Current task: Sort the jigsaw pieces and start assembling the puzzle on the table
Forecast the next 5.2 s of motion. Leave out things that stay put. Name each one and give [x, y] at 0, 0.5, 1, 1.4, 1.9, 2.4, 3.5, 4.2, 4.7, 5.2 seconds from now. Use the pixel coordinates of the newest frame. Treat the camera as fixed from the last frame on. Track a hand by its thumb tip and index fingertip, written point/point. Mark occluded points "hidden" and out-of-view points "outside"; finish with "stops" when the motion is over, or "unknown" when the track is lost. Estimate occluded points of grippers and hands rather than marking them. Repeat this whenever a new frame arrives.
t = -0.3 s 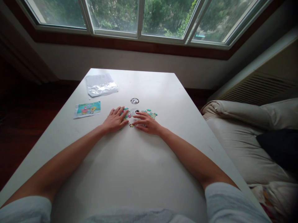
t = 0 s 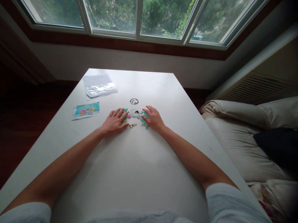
left hand: [128, 124]/[128, 113] [131, 129]/[132, 117] [130, 128]/[132, 117] [128, 126]/[131, 117] [128, 127]/[132, 128] [122, 120]/[124, 120] [130, 127]/[131, 124] [128, 124]/[130, 123] [130, 124]/[130, 124] [129, 127]/[130, 124]
right hand: [143, 116]/[143, 110] [140, 121]/[140, 111] [152, 111]/[148, 108] [151, 120]/[150, 120] [154, 122]/[150, 122] [142, 124]/[141, 125] [138, 126]/[137, 124] [136, 127]/[136, 122] [136, 125]/[135, 121] [136, 125]/[135, 120]

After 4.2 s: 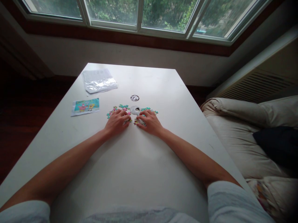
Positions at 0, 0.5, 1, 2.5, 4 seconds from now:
yellow jigsaw piece: [130, 121] [130, 121] [131, 122] [132, 127] hidden
left hand: [129, 121]/[131, 120] [130, 121]/[131, 121] [130, 124]/[131, 121] [128, 121]/[129, 122] [131, 128]/[137, 125]
right hand: [137, 124]/[137, 119] [137, 122]/[136, 118] [137, 122]/[136, 117] [134, 128]/[134, 126] [140, 119]/[139, 119]

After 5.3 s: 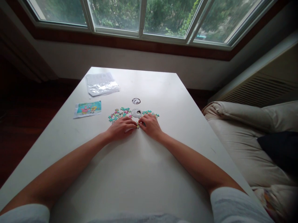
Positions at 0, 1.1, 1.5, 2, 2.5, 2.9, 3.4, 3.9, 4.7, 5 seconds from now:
left hand: [133, 129]/[138, 130] [116, 109]/[117, 108] [117, 110]/[117, 109] [118, 110]/[117, 109] [118, 115]/[118, 116] [119, 125]/[120, 125] [120, 125]/[122, 126] [121, 126]/[123, 124] stops
right hand: [139, 123]/[139, 123] [146, 112]/[146, 113] [145, 114]/[144, 115] [141, 119]/[142, 119] [143, 118]/[144, 118] stops

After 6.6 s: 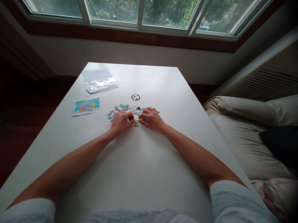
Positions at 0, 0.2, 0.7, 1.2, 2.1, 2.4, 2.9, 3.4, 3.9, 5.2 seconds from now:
pale yellow jigsaw piece: hidden hidden hidden hidden hidden hidden [156, 116] [158, 112] stops
left hand: [133, 120]/[133, 121] [134, 121]/[133, 122] [136, 123]/[135, 124] [136, 130]/[135, 129] [136, 139]/[135, 132] [137, 141]/[134, 134] [133, 139]/[129, 134] [135, 135]/[132, 130] [139, 139]/[139, 129] [139, 143]/[139, 132]
right hand: [139, 121]/[140, 120] [138, 122]/[139, 120] [139, 122]/[140, 120] [145, 112]/[146, 114] [147, 112]/[147, 113] [147, 111]/[147, 113] [158, 116]/[160, 118] [161, 112]/[160, 112] [161, 109]/[157, 109] [160, 114]/[158, 112]

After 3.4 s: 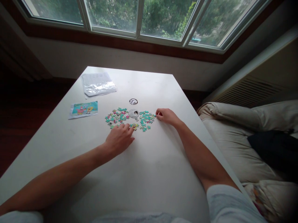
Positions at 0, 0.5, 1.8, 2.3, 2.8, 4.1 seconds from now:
pale yellow jigsaw piece: [155, 116] [154, 114] [154, 116] [153, 113] [139, 121] [136, 126]
left hand: [133, 138]/[130, 134] [136, 142]/[137, 132] [137, 146]/[137, 135] [136, 143]/[137, 131] [135, 142]/[137, 130] [132, 139]/[135, 131]
right hand: [158, 116]/[157, 116] [157, 113]/[154, 113] [156, 118]/[155, 116] [154, 116]/[152, 113] [139, 124]/[138, 122] [137, 129]/[136, 127]

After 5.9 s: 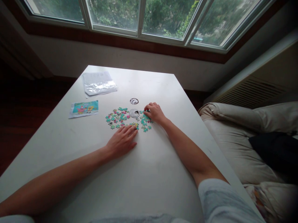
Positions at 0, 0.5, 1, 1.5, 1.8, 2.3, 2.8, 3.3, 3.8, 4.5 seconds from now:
teal jigsaw piece: hidden hidden hidden hidden [145, 112] [146, 112] [145, 112] [142, 112] [137, 124] [136, 126]
left hand: [136, 142]/[138, 132] [135, 142]/[138, 134] [135, 143]/[139, 135] [133, 138]/[137, 129] [134, 141]/[138, 133] [133, 137]/[136, 128] [133, 135]/[136, 126] [132, 134]/[136, 126] stops
right hand: [144, 113]/[145, 111] [145, 113]/[143, 111] [145, 114]/[144, 112] [144, 114]/[145, 112] [146, 112]/[144, 112] [145, 113]/[145, 112] [144, 113]/[144, 111] [144, 113]/[143, 112] [138, 125]/[137, 125] [137, 126]/[137, 126]

